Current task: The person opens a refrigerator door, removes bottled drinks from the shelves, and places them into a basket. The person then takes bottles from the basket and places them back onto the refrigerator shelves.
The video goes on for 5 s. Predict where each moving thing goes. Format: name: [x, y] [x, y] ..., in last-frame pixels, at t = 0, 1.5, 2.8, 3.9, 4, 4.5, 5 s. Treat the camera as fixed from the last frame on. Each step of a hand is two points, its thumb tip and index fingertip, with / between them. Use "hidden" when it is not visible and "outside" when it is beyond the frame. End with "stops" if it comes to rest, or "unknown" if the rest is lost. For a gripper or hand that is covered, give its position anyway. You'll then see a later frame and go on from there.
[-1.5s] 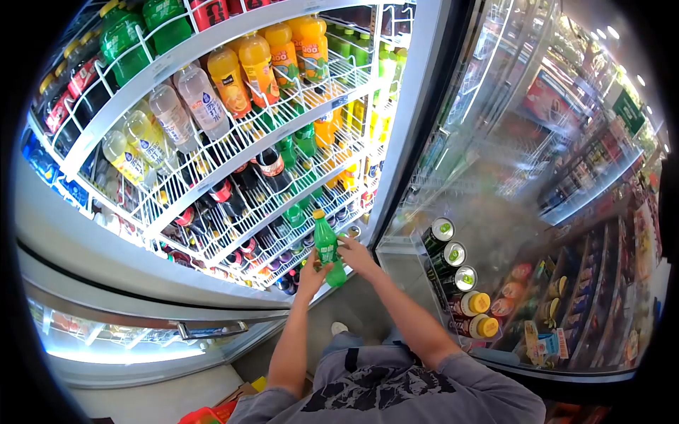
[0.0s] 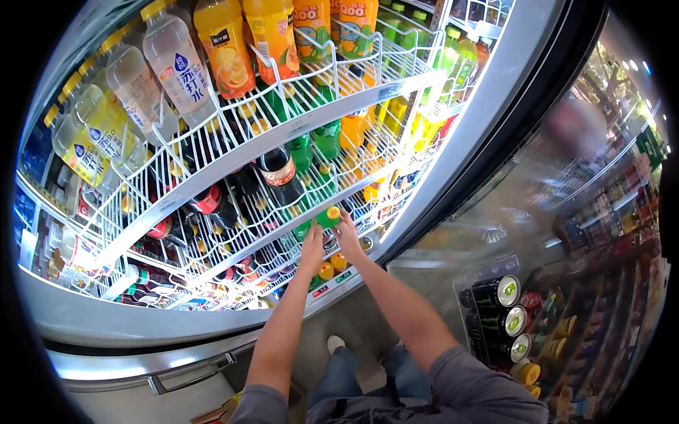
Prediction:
left hand: [318, 227]/[316, 217] [329, 317]/[328, 296] outside outside outside outside outside
right hand: [337, 223]/[335, 209] [381, 299]/[363, 279] outside outside outside outside outside

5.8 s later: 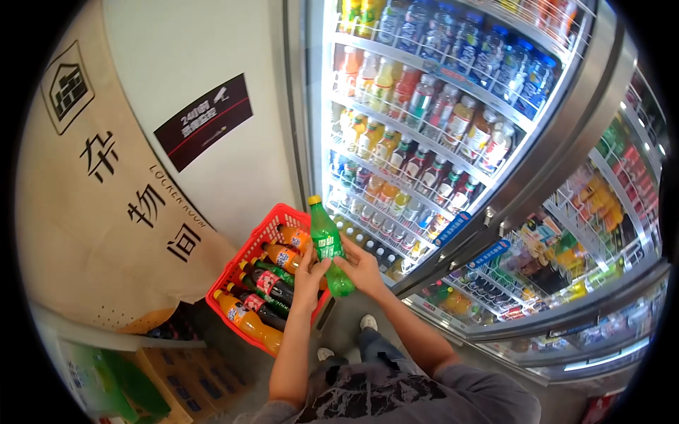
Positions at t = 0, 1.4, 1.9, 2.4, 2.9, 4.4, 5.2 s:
green Sprite bottle: [330, 249] [462, 238] [453, 247] [450, 262] [450, 313] [508, 376] [523, 326]
glass refrigerator door: [552, 238] [586, 234] [582, 239] [570, 260] [566, 288] [573, 400] [573, 400]
left hand: [328, 260]/[315, 242] [464, 252]/[457, 225] [452, 260]/[448, 233] [446, 276]/[447, 247] [442, 332]/[447, 300] [501, 389]/[515, 364] [522, 335]/[526, 314]
right hand: [336, 260]/[340, 236] [482, 234]/[495, 238] [481, 229]/[491, 244] [496, 257]/[489, 262] [490, 328]/[490, 325] [511, 389]/[521, 381] [529, 334]/[534, 326]

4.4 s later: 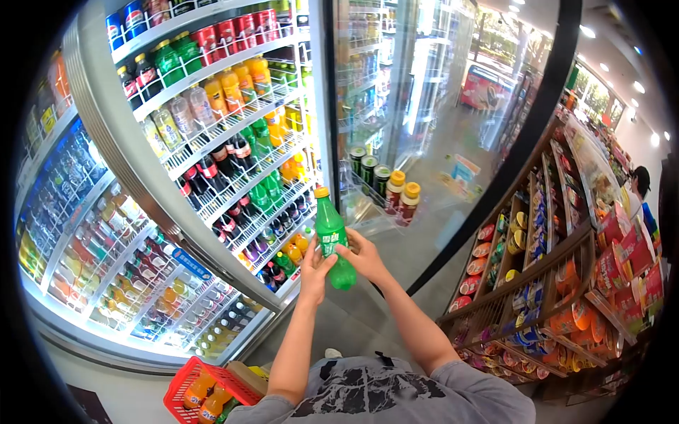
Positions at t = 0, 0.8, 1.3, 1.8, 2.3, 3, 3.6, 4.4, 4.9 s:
green Sprite bottle: [333, 241] [292, 208] [296, 202] [307, 195] [293, 192] [290, 180] [287, 168] [282, 178] [278, 179]
left hand: [336, 257]/[318, 234] [295, 220]/[282, 208] [300, 212]/[287, 204] [308, 204]/[299, 201] [294, 200]/[288, 198] [292, 192]/[283, 185] [284, 175]/[279, 171] [279, 178]/[279, 180] [280, 188]/[283, 194]
right hand: [339, 245]/[341, 228] [296, 211]/[297, 201] [299, 206]/[299, 198] [309, 197]/[312, 191] [295, 194]/[299, 187] [295, 178]/[297, 178] [295, 165]/[291, 165] [286, 173]/[285, 175] [300, 175]/[299, 175]

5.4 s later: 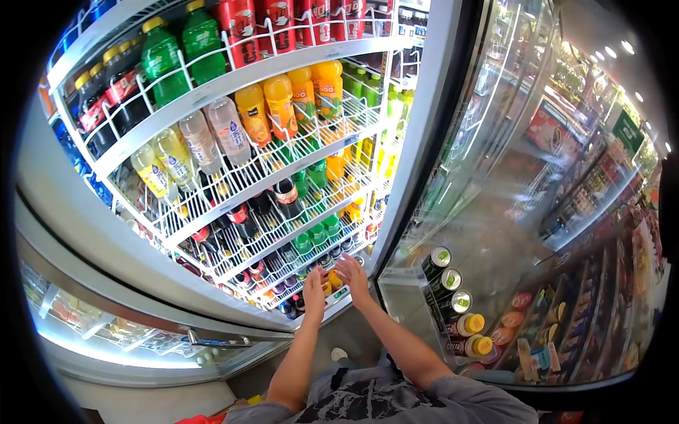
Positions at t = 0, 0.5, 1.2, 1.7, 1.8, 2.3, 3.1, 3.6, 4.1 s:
left hand: [314, 272]/[321, 269] [306, 325]/[312, 310] outside outside outside outside outside outside outside
right hand: [351, 262]/[344, 255] [345, 311]/[333, 299] [269, 423]/[258, 417] outside outside outside outside outside outside

